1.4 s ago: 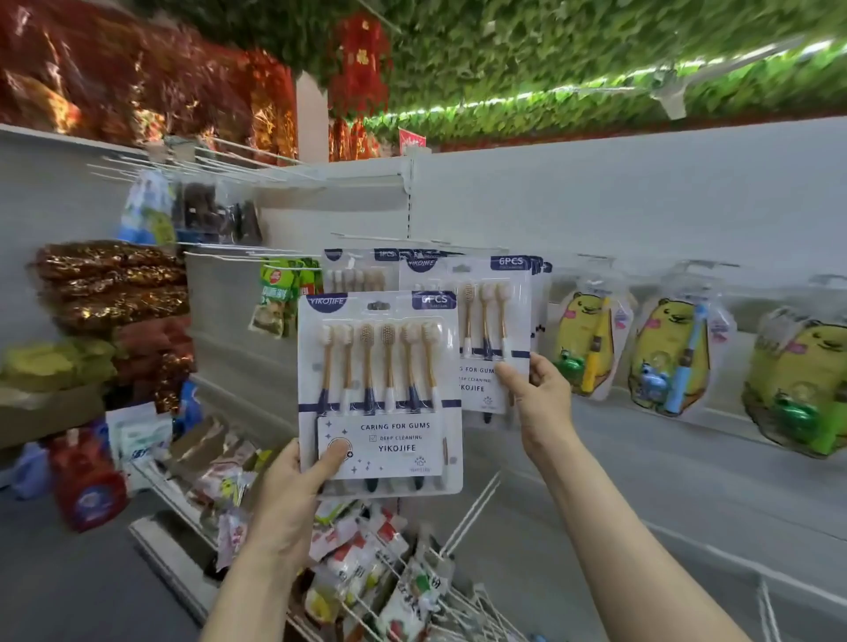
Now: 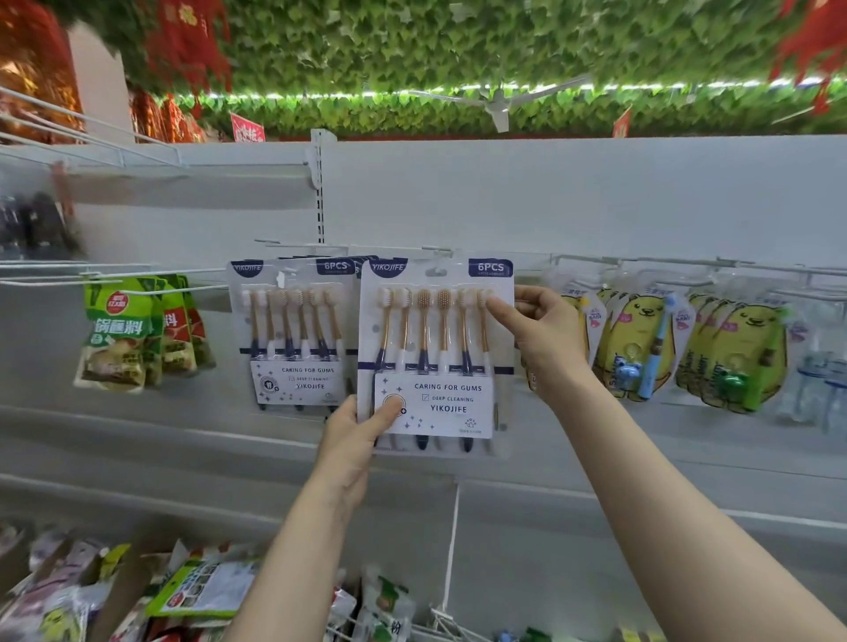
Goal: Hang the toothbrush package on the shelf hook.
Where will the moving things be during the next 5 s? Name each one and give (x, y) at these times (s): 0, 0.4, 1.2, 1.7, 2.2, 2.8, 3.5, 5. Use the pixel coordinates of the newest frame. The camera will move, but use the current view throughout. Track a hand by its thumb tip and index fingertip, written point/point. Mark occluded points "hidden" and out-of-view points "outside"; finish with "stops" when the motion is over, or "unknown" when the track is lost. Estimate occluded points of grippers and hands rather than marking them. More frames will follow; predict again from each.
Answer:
left hand: (402, 404)/(396, 395) (403, 398)/(391, 399) (388, 397)/(371, 394) (386, 406)/(360, 398) (479, 423)/(427, 383) (444, 398)/(413, 334) (266, 404)/(236, 361) (269, 286)/(245, 270)
right hand: (487, 298)/(504, 292) (490, 302)/(507, 296) (483, 304)/(505, 306) (499, 326)/(524, 322) (603, 370)/(618, 343) (547, 393)/(546, 334) (350, 404)/(366, 348) (294, 306)/(349, 269)

